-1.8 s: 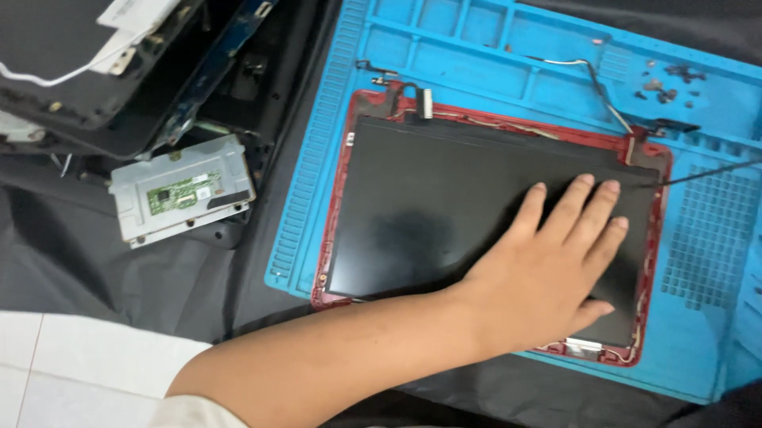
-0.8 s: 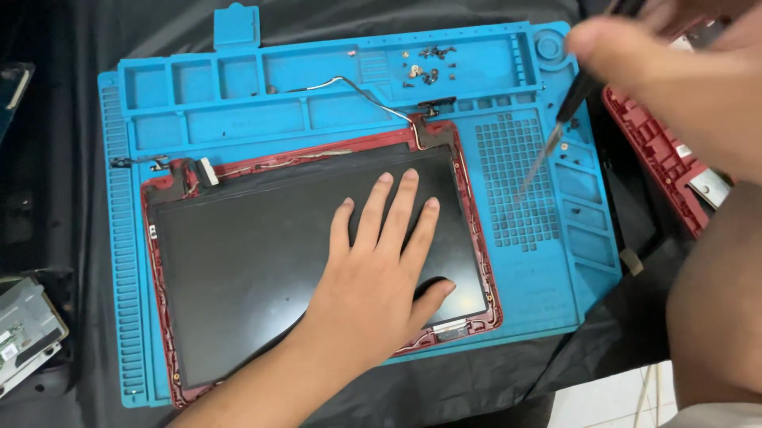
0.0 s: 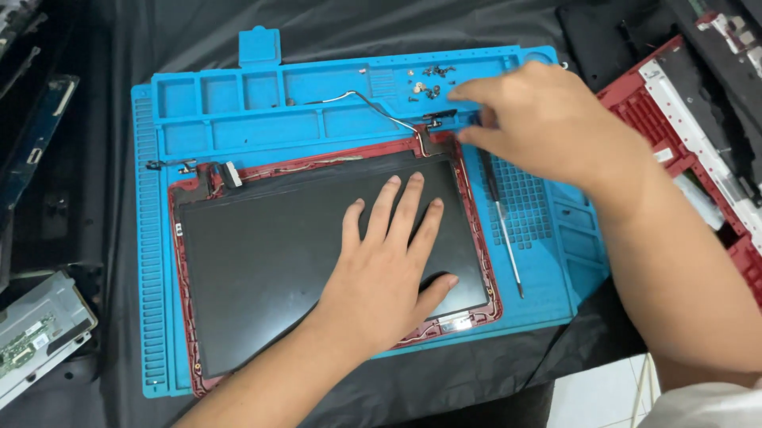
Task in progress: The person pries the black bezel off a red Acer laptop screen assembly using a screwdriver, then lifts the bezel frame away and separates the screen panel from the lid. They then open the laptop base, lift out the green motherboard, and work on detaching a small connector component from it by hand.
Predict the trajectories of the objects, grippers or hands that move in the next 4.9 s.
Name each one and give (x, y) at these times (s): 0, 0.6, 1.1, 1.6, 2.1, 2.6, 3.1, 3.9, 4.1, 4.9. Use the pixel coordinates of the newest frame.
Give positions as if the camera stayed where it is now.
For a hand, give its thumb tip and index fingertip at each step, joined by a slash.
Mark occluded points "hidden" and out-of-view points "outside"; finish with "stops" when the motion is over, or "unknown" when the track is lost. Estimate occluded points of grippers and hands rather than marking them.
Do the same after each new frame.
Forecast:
black Acer screen bezel: (720, 59) (720, 59) (720, 59) outside outside outside (515, 168) (344, 300) (339, 302) (296, 322)
left hand: (451, 281)/(435, 202) (453, 286)/(439, 208) (448, 278)/(441, 209) (434, 279)/(434, 210) (412, 289)/(405, 223) (450, 286)/(449, 217) (387, 268)/(392, 225) (206, 216)/(207, 183) (188, 217)/(183, 194) (180, 245)/(155, 218)
right hand: (470, 147)/(462, 103) (455, 137)/(459, 105) (734, 142)/outside (737, 142)/(761, 122) outside (745, 123)/outside (347, 180)/(391, 197) (447, 391)/(438, 343) (443, 396)/(434, 347) outside/(378, 392)

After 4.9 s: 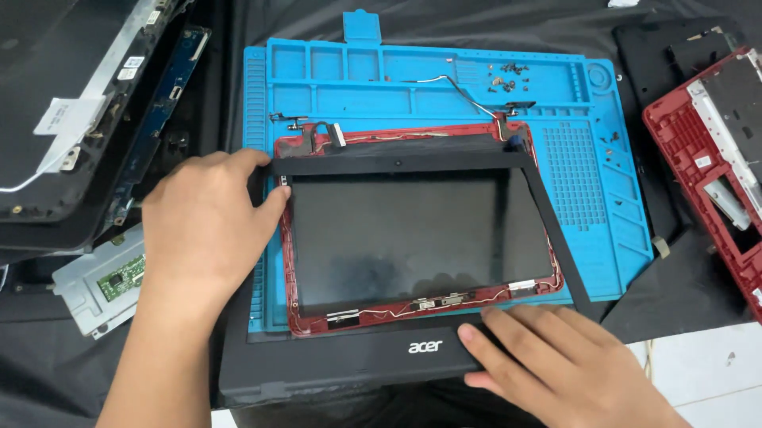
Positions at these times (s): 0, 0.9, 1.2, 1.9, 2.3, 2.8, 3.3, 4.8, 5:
black-handled screwdriver: hidden (523, 136) (534, 141) (567, 140) (601, 220) (601, 209) (583, 214) (563, 214) (563, 214)
black Acer screen bezel: (411, 256) (404, 254) (407, 253) (439, 245) (475, 241) (291, 178) (258, 191) (423, 242) (417, 240)
left hand: (280, 191)/(260, 164) (277, 177)/(271, 151) (279, 180)/(272, 146) (521, 180)/(521, 142) (465, 138)/(433, 112) (347, 12)/(346, 30) outside/(351, 2) (364, 381)/(391, 312) (329, 369)/(360, 312)
right hand: (476, 375)/(471, 329) (510, 146)/(511, 131) (532, 134)/(527, 134) (550, 132)/(527, 114) (546, 148)/(524, 124) (571, 142)/(594, 117) (563, 157)/(581, 134) (515, 177)/(507, 144) (510, 162)/(519, 133)

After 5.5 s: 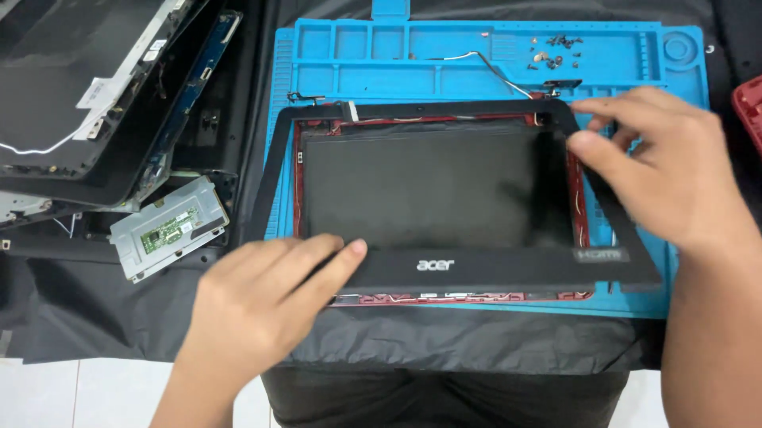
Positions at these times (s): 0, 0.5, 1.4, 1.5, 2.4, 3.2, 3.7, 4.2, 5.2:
black Acer screen bezel: (435, 190) (457, 195) (428, 210) (428, 211) (419, 205) (440, 314) (506, 339) (416, 330) (461, 210)
left hand: (320, 288)/(356, 244) (336, 292)/(386, 250) (341, 317)/(342, 278) (339, 315)/(339, 277) (316, 301)/(316, 266) outside/(390, 416) outside/(372, 392) (316, 406)/(337, 392) (318, 340)/(264, 287)
right hand: (576, 142)/(583, 106) (621, 217)/(591, 156) (531, 323)/(518, 293) (528, 321)/(520, 288) (537, 304)/(540, 275) (705, 405)/(750, 337) (663, 387)/(634, 317) (738, 397)/(633, 305) (608, 292)/(600, 280)

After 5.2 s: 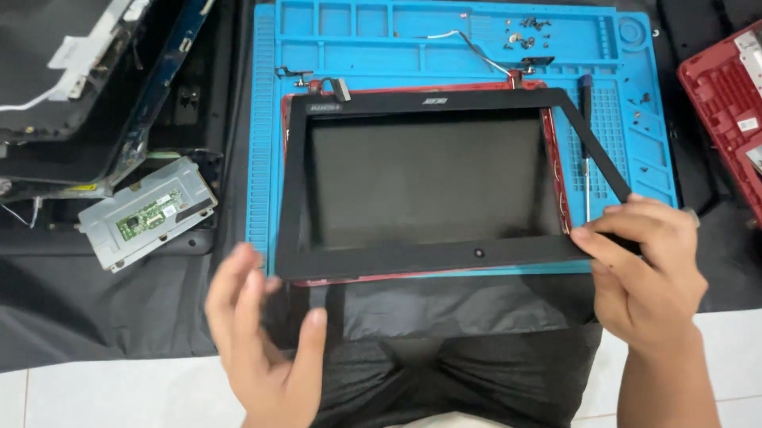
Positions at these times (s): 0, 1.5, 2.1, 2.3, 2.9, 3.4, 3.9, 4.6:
black Acer screen bezel: (446, 181) (412, 182) (414, 182) (412, 187) (417, 185) (416, 181) stops
left hand: (319, 315)/(261, 263) (333, 284)/(335, 227) (310, 301)/(331, 259) (333, 307)/(324, 246) (367, 292)/(384, 251) (358, 297)/(371, 266) (350, 284)/(353, 263) (318, 294)/(331, 270)
right hand: (583, 244)/(577, 232) (516, 264)/(511, 238) (522, 264)/(519, 245) (518, 266)/(513, 247) (460, 274)/(453, 261) (455, 275)/(447, 257) (455, 268)/(449, 255) (483, 270)/(461, 259)

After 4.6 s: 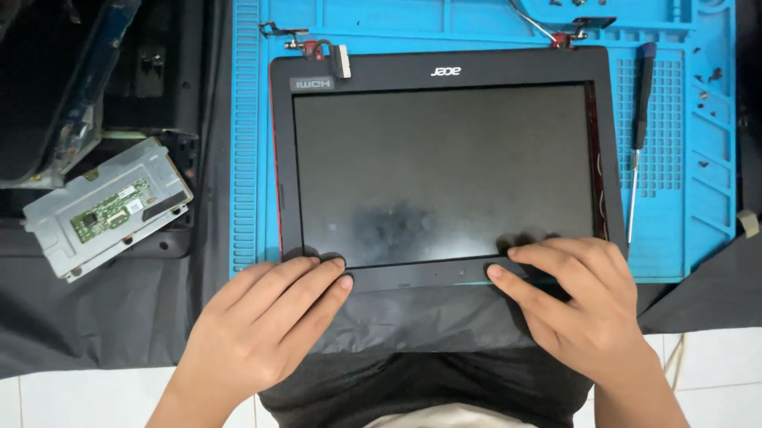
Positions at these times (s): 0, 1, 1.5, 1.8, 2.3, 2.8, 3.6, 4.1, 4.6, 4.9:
black Acer screen bezel: (446, 169) (448, 166) (458, 167) (486, 178) (493, 188) (488, 184) (457, 204) (452, 216) (453, 206) (457, 192)
red laptop lid with screen panel: (444, 166) (446, 167) (457, 166) (482, 170) (487, 179) (485, 177) (455, 206) (452, 216) (453, 207) (452, 194)
left hand: (321, 303)/(337, 277) (311, 303)/(327, 279) (303, 299)/(311, 270) (331, 295)/(335, 271) (378, 292)/(368, 284) (398, 304)/(408, 290) (390, 316)/(422, 303) (410, 322)/(407, 333) (455, 327)/(476, 312) (463, 314)/(488, 296)
right hand: (515, 283)/(493, 270) (507, 284)/(503, 273) (512, 280)/(511, 266) (590, 242)/(577, 251) (542, 275)/(555, 274) (510, 270)/(520, 289) (541, 286)/(551, 299) (540, 324)/(542, 323) (558, 330)/(552, 321) (613, 299)/(613, 294)

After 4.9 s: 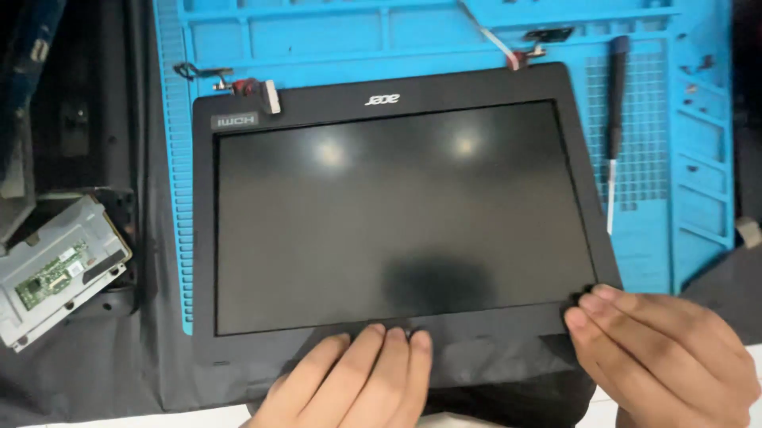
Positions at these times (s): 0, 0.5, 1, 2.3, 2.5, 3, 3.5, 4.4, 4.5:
black Acer screen bezel: (399, 216) (372, 213) (375, 234) (387, 216) (400, 215) (414, 218) (523, 309) (508, 417) (562, 355)
red laptop lid with screen panel: (399, 216) (372, 213) (375, 234) (387, 216) (400, 215) (414, 218) (523, 309) (505, 388) (561, 340)
left hand: (402, 356)/(426, 336) (443, 326)/(455, 319) (448, 341)/(450, 354) (534, 59)/(469, 66) (549, 66)/(482, 70) (502, 85)/(444, 81) (508, 318)/(418, 286) (290, 403)/(265, 412) (267, 405)/(237, 427)
right hand: (577, 325)/(575, 320) (584, 269)/(590, 281) (584, 170)/(608, 71) (600, 70)/(611, 71) (597, 103)/(599, 87) (721, 57)/outside (613, 223)/(637, 144) (458, 267)/(449, 213) (474, 253)/(475, 210)

